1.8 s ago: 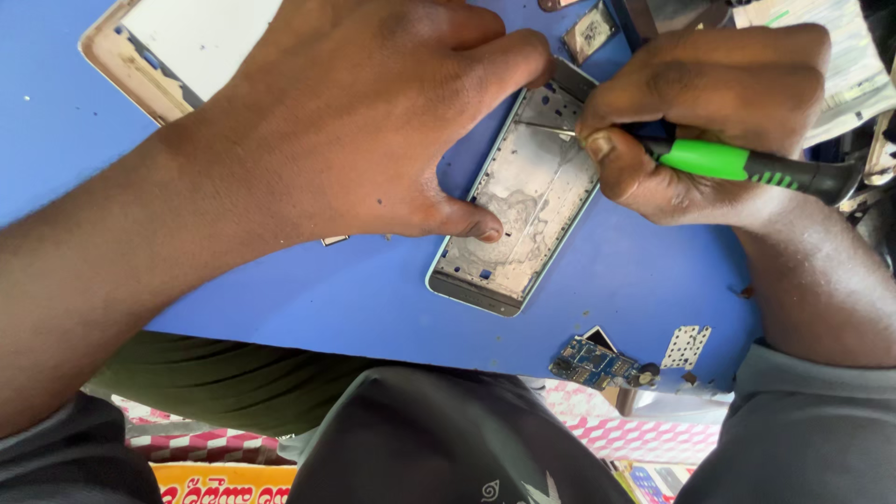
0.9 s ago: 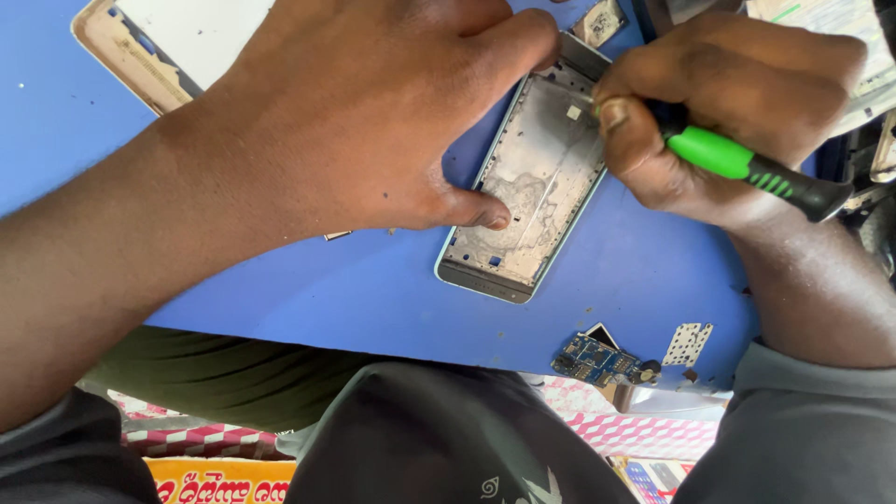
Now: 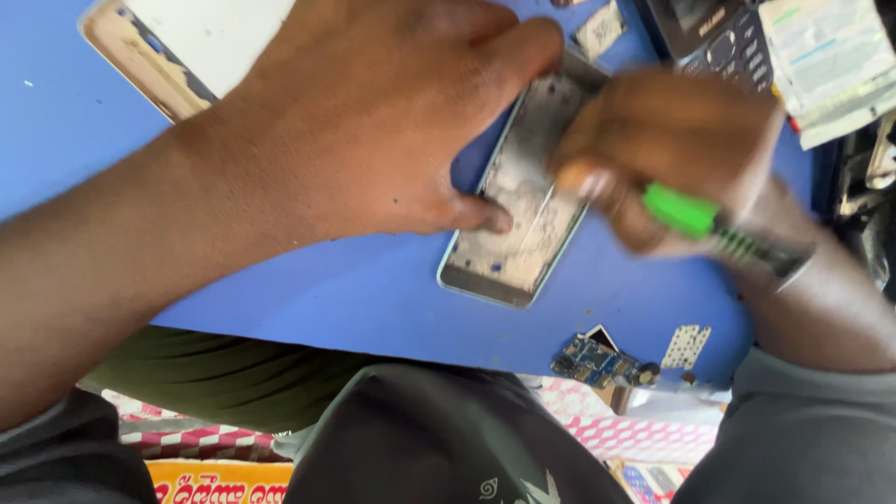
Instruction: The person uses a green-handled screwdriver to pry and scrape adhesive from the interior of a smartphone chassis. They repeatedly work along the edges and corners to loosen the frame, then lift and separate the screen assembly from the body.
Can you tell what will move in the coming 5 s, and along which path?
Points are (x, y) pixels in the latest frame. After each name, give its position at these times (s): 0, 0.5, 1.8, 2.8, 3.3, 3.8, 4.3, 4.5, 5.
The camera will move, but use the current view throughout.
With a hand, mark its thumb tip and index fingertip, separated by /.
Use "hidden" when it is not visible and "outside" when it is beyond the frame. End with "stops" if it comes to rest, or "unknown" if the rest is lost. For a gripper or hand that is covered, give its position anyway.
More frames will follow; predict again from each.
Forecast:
green and black screwdriver: (680, 211) (679, 208) (691, 182) (669, 187) (684, 186) (693, 188) (696, 178) (813, 148) (825, 145)
gold-framed white display panel with orange flex cable: (203, 35) (203, 35) (203, 35) (203, 35) (203, 35) (203, 35) (203, 35) (203, 35) (259, 18)
left hand: (489, 229)/(521, 73) (488, 227)/(520, 68) (495, 218)/(534, 72) (473, 228)/(509, 80) (472, 225)/(530, 76) (477, 233)/(532, 77) (469, 231)/(528, 85) (448, 203)/(548, 89) (476, 219)/(599, 72)
right hand: (564, 171)/(583, 162) (553, 147)/(567, 159) (573, 137)/(574, 148) (547, 139)/(561, 150) (556, 152)/(566, 164) (583, 120)/(576, 150) (593, 105)/(585, 144) (704, 108)/(656, 123) (773, 83)/(734, 55)

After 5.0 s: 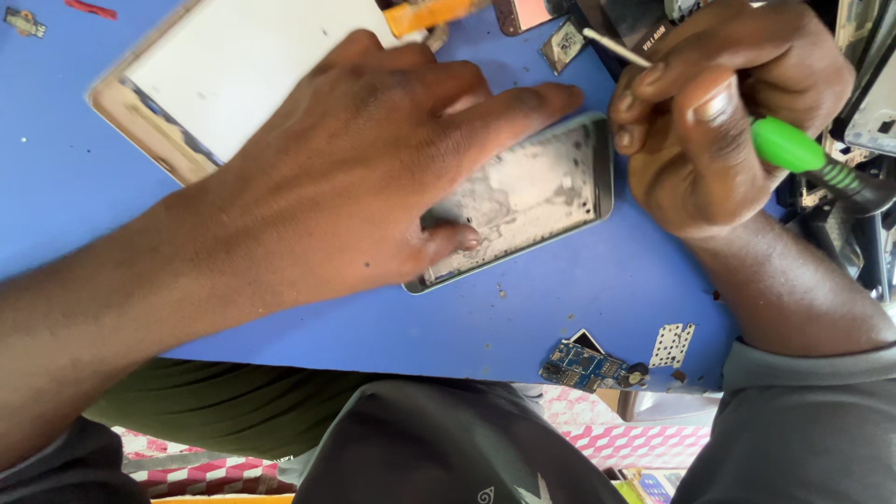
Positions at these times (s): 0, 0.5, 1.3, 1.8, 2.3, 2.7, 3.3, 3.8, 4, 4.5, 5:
green and black screwdriver: (784, 144) (799, 15) (737, 177) (655, 181) (649, 186) (641, 198) (643, 202) (643, 196) (629, 203) (642, 199) (641, 206)
smartphone chassis with grey metal interior: (511, 203) (563, 236) (469, 227) (466, 234) stops
gold-framed white display panel with orange flex cable: (245, 67) (279, 77) (241, 69) stops
left hand: (464, 236)/(564, 92) (509, 295)/(521, 272) (419, 280)/(456, 160) (428, 284)/(464, 184) (433, 291)/(473, 179) (436, 287)/(477, 175) (438, 288)/(471, 177) (435, 286)/(468, 171) (432, 277)/(472, 171) stops
right hand: (727, 91)/(691, 67) (851, 51)/(750, 34) (630, 182)/(599, 161) (542, 199)/(540, 178) (530, 200)/(534, 179) (528, 206)/(525, 187) (528, 209)/(530, 195) (528, 205)/(535, 191) (522, 210)/(526, 193) (529, 212)/(540, 198) (526, 228)/(535, 212)

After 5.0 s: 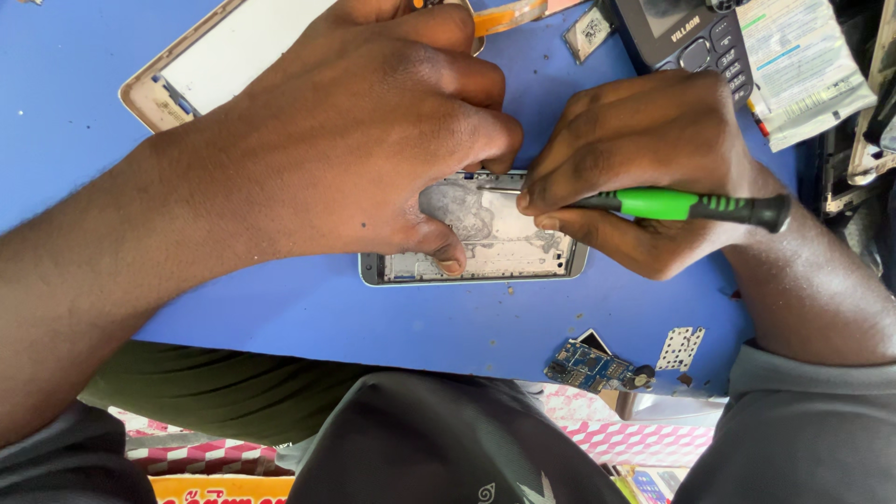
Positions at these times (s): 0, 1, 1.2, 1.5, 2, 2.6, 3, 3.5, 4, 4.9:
green and black screwdriver: (654, 204) (658, 199) (682, 192) (701, 186) (714, 182) (730, 173) (725, 171) (725, 170) (717, 170) (707, 169)
left hand: (442, 270)/(484, 159) (445, 260)/(481, 167) (443, 254)/(472, 166) (446, 265)/(477, 169) (439, 266)/(469, 169) (439, 263)/(462, 171) (436, 266)/(465, 170) (432, 260)/(464, 166) (437, 262)/(463, 173) (439, 267)/(467, 175)
right hand: (534, 222)/(545, 207) (540, 205)/(551, 193) (553, 200)/(561, 184) (559, 192)/(573, 185) (587, 187)/(592, 180) (599, 177)/(592, 178) (584, 173)/(585, 177) (574, 174)/(583, 176) (569, 179)/(588, 180) (566, 197)/(587, 194)

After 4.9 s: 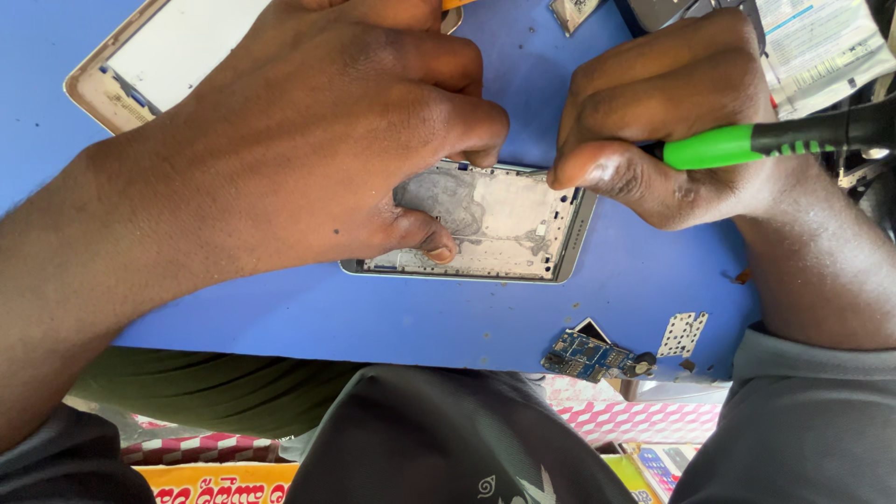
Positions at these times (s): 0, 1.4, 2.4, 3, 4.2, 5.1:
green and black screwdriver: (710, 147) (722, 146) (730, 146) (721, 156) (722, 155) (690, 185)
left hand: (435, 258)/(460, 162) (428, 249)/(449, 164) stops
right hand: (561, 182)/(584, 177) (580, 169)/(600, 180) (597, 172)/(599, 177) (583, 176)/(595, 174) (591, 210)/(580, 173) (528, 221)/(561, 188)

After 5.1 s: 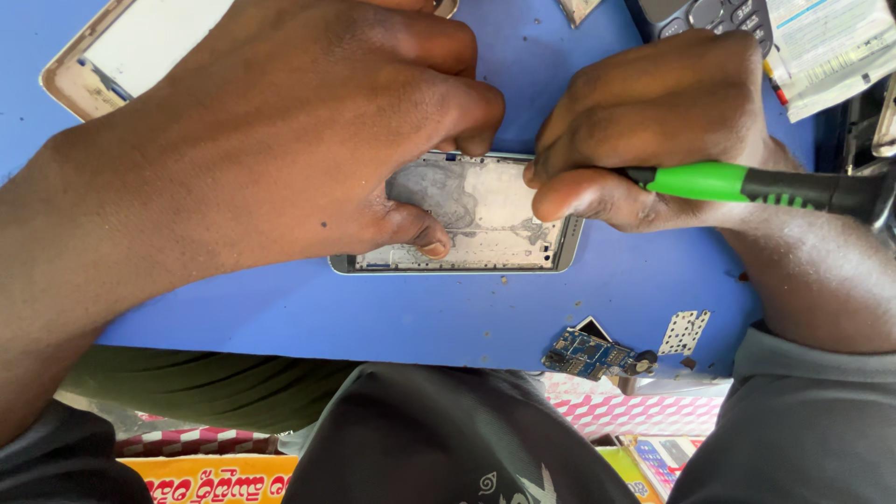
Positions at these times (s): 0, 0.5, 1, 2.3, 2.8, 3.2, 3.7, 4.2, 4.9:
green and black screwdriver: (696, 182) (738, 144) (797, 82) (619, 206) (628, 194) (629, 188) (632, 186) (632, 184) (633, 177)
smartphone chassis with grey metal interior: (458, 213) (461, 208) (494, 157) (502, 214) (491, 211) stops
gold-framed white display panel with orange flex cable: (148, 35) (148, 35) (148, 35) (246, 17) (207, 30) stops
left hand: (424, 243)/(447, 156) (429, 231)/(455, 147) (463, 171)/(467, 108) (408, 208)/(523, 142) (403, 204)/(522, 134) (403, 203)/(528, 127) (396, 197)/(525, 131) (395, 200)/(521, 136) (402, 202)/(525, 133)
right hand: (531, 218)/(565, 184) (582, 192)/(586, 167) (827, 129)/(683, 86) (533, 262)/(534, 189) (537, 233)/(552, 196) (524, 233)/(543, 198) (534, 227)/(554, 195) (537, 227)/(562, 195) (537, 215)/(566, 185)

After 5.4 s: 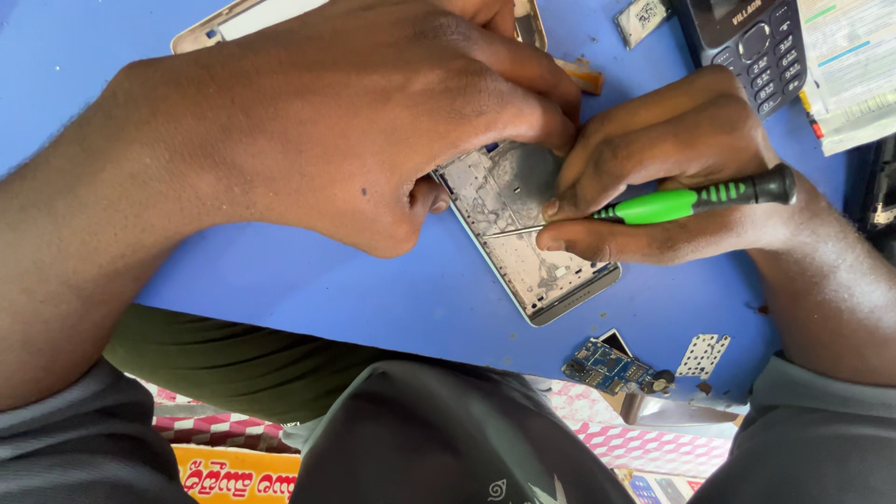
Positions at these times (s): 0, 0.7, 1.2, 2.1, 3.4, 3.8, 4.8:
left hand: (423, 201)/(538, 153) (418, 202)/(545, 152) (430, 201)/(553, 147) (417, 198)/(547, 160) (425, 198)/(559, 145) (418, 198)/(539, 154) (406, 187)/(543, 135)
right hand: (552, 242)/(585, 213) (555, 237)/(590, 208) (558, 249)/(580, 216) (567, 250)/(595, 226) (562, 274)/(582, 254) (558, 244)/(591, 216) (530, 243)/(557, 205)

